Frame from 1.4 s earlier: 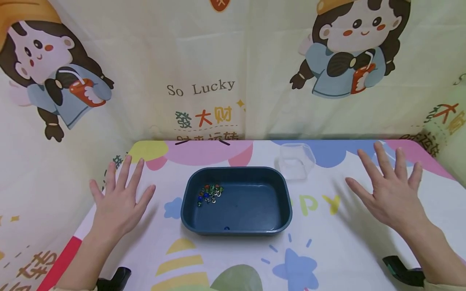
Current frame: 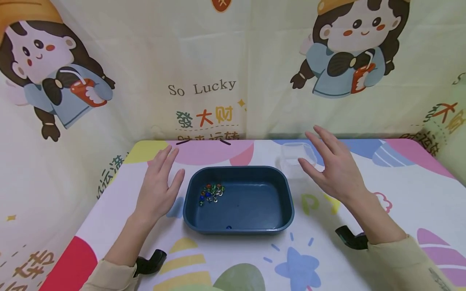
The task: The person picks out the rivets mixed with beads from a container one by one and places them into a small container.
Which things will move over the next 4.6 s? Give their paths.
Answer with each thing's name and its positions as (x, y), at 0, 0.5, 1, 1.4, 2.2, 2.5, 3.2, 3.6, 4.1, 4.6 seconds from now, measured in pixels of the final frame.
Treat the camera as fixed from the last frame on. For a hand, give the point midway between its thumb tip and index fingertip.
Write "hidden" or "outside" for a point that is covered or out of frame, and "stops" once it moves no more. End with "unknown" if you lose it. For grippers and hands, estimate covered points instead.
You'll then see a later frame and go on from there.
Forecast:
left hand: (177, 160) (188, 160) (196, 158) (199, 159) (202, 167) stops
right hand: (306, 148) (289, 145) (275, 141) (265, 140) (244, 144) (238, 146) (216, 166) (213, 173) (211, 187) (210, 199)

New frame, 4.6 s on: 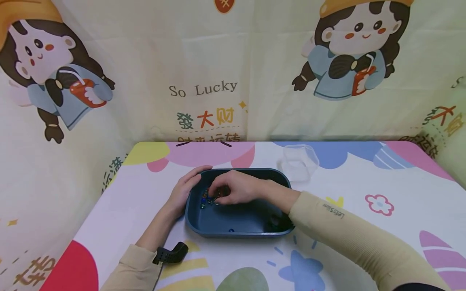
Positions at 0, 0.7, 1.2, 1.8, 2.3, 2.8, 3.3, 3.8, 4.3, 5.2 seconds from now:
small silver rivet: hidden hidden hidden hidden (219, 202) (220, 189) (230, 172) (241, 158) (266, 145) (289, 147)
right hand: (212, 201) (215, 210) (217, 211) (221, 210) (218, 205) (220, 190) (229, 174) (241, 159) (266, 145) (292, 146)

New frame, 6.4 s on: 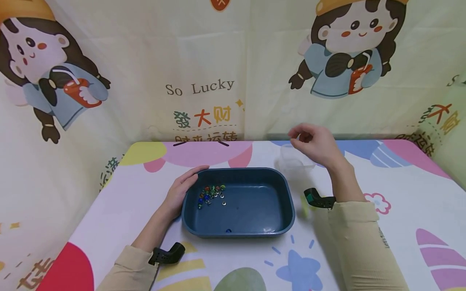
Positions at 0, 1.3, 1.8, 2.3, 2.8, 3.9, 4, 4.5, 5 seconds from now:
right hand: (292, 139) (257, 148) (249, 153) (232, 164) (226, 171) (213, 194) (213, 196) (217, 205) (219, 206)

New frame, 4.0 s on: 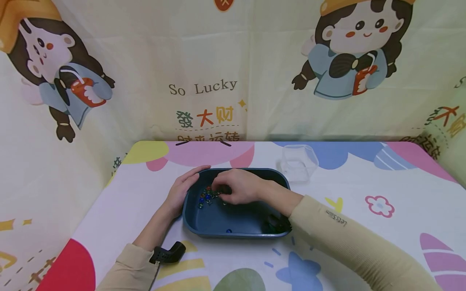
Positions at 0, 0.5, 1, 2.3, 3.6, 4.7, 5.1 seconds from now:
small silver rivet: (224, 204) hidden hidden (225, 185) (242, 160) (277, 142) (281, 146)
right hand: (215, 196) (218, 205) (220, 206) (224, 188) (241, 162) (278, 144) (284, 147)

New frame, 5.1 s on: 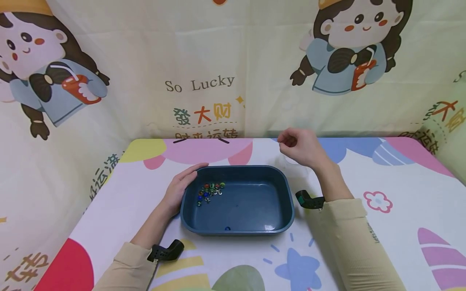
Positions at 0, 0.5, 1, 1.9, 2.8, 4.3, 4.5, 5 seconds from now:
small silver rivet: (279, 143) (287, 146) (287, 144) (289, 162) stops
right hand: (282, 144) (290, 148) (291, 146) (270, 136) (241, 153) (217, 185) (216, 189) (214, 196)

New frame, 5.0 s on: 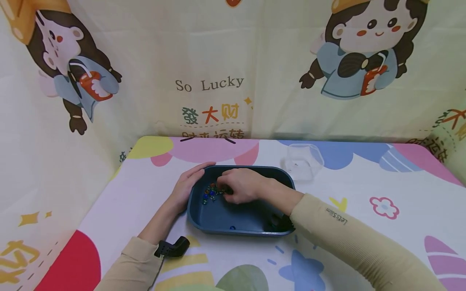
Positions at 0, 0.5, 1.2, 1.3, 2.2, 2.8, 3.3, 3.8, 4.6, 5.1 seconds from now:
small silver rivet: hidden hidden hidden hidden (230, 179) (238, 169) (244, 160) (262, 150) (296, 142) (300, 147)
right hand: (221, 195) (223, 196) (224, 195) (224, 193) (230, 179) (237, 171) (244, 163) (264, 153) (298, 143) (302, 148)

